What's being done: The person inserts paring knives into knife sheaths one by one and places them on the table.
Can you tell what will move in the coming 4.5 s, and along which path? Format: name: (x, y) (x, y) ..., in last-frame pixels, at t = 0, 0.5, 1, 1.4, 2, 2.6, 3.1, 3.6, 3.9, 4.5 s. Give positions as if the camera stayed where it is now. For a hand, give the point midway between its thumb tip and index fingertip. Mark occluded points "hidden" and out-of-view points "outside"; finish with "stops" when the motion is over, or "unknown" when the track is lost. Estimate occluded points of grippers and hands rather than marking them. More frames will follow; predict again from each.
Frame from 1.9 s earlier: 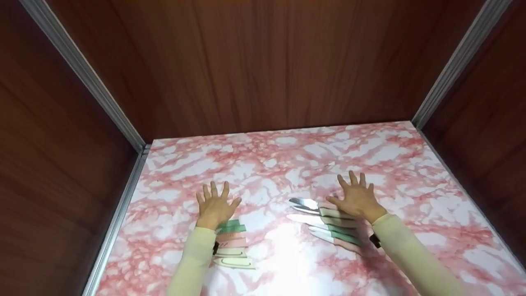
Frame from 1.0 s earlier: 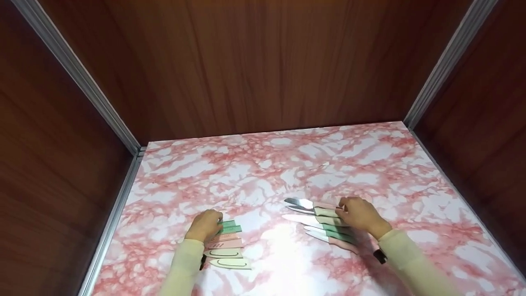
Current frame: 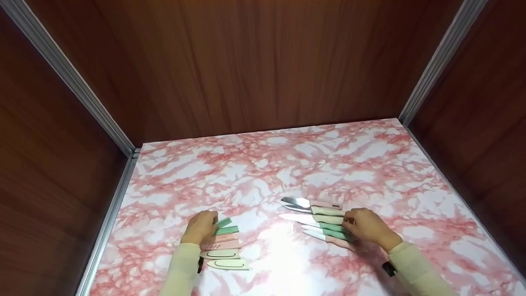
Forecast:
green knife sheath: (221, 224) (223, 218) (224, 218) (224, 217) (226, 217) (237, 209) (251, 203) (265, 204) (269, 204) (271, 205)
green-handled paring knife: (320, 224) (320, 224) (317, 225) (316, 225) (317, 225) (317, 205) (311, 201) (312, 200) (309, 202) (305, 202)
left hand: (222, 222) (224, 217) (226, 218) (226, 217) (228, 215) (238, 206) (253, 200) (265, 203) (269, 203) (271, 203)
right hand: (347, 222) (345, 227) (340, 226) (336, 226) (337, 226) (334, 208) (329, 200) (321, 200) (317, 201) (314, 200)

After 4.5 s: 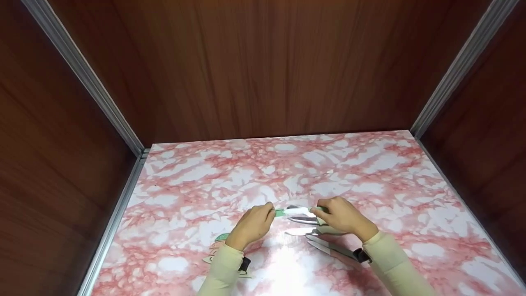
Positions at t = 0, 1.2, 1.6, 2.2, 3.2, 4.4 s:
green knife sheath: (277, 213) (280, 219) (282, 221) stops
green-handled paring knife: (312, 212) (309, 219) (307, 220) (305, 221) stops
left hand: (277, 212) (281, 217) (282, 217) (283, 218) stops
right hand: (321, 211) (316, 219) (313, 220) (313, 221) (310, 222) (309, 223)

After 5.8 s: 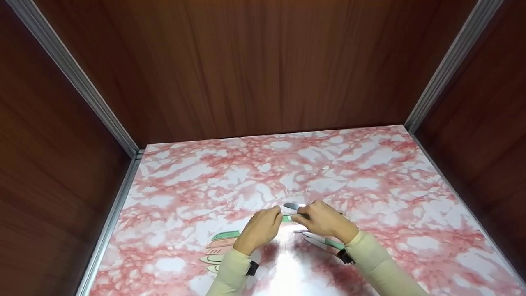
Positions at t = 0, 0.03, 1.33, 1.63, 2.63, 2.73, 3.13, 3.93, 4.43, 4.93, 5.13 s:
green knife sheath: (284, 219) (284, 219) (295, 178) (301, 170) (297, 166) stops
green-handled paring knife: (294, 218) (294, 218) (308, 182) (313, 177) (301, 176) (300, 176) stops
left hand: (284, 215) (284, 215) (243, 222) (235, 224) (229, 228) (229, 228) (228, 228) (229, 226) (231, 230) stops
right hand: (301, 219) (301, 219) (318, 185) (321, 179) (308, 179) (306, 179) (301, 178) (308, 181) (320, 187) (330, 213) (336, 226)

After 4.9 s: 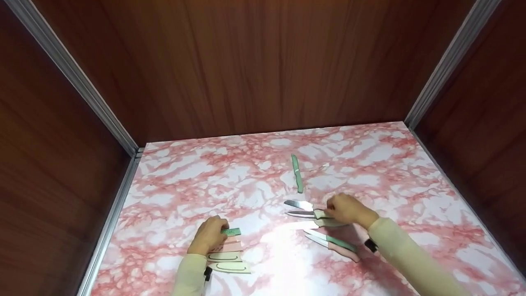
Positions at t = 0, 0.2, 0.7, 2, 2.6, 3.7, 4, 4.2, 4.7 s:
green knife sheath: (230, 233) (230, 232) (232, 229) (241, 216) (261, 214) (272, 216) (273, 216) stops
green-handled paring knife: (328, 238) (328, 238) (327, 238) (328, 227) (317, 214) (308, 213) stops
left hand: (231, 230) (231, 230) (232, 227) (245, 214) (264, 213) (274, 215) stops
right hand: (331, 210) (337, 223) (337, 237) (335, 227) (323, 213) (312, 212) stops

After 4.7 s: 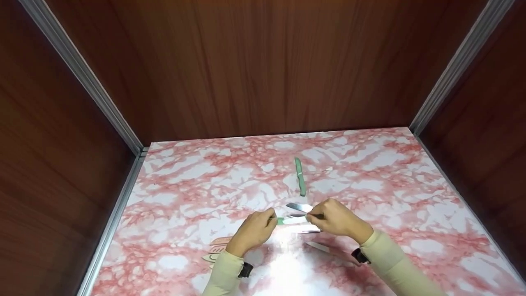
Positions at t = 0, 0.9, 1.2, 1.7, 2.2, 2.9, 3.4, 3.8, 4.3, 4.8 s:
green knife sheath: (278, 221) (278, 223) (278, 223) (278, 224) (280, 224) (281, 222) (282, 221) (284, 222) (286, 222) (289, 221)
green-handled paring knife: (309, 220) (307, 221) (306, 220) (306, 221) (305, 221) (303, 220) (301, 220) stops
left hand: (278, 219) (279, 220) (279, 220) (281, 221) (282, 221) (283, 219) (284, 219) (285, 219) (288, 219) (291, 218)
right hand: (314, 219) (313, 220) (313, 220) (311, 221) (310, 221) (307, 219) (306, 219) stops

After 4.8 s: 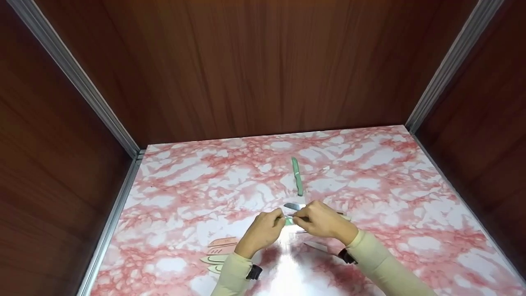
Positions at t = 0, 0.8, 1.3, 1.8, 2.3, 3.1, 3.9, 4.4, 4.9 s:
green knife sheath: (286, 221) (293, 193) (310, 175) (315, 170) (312, 169) stops
green-handled paring knife: (295, 220) (307, 195) (322, 182) (325, 179) (318, 178) (311, 177) stops
left hand: (288, 218) (262, 220) (245, 225) (240, 226) (233, 226) (232, 230) (232, 232) (234, 237) (234, 238)
right hand: (300, 219) (315, 194) (330, 183) (331, 182) (325, 181) (316, 180) (325, 187) (334, 210) (336, 221)

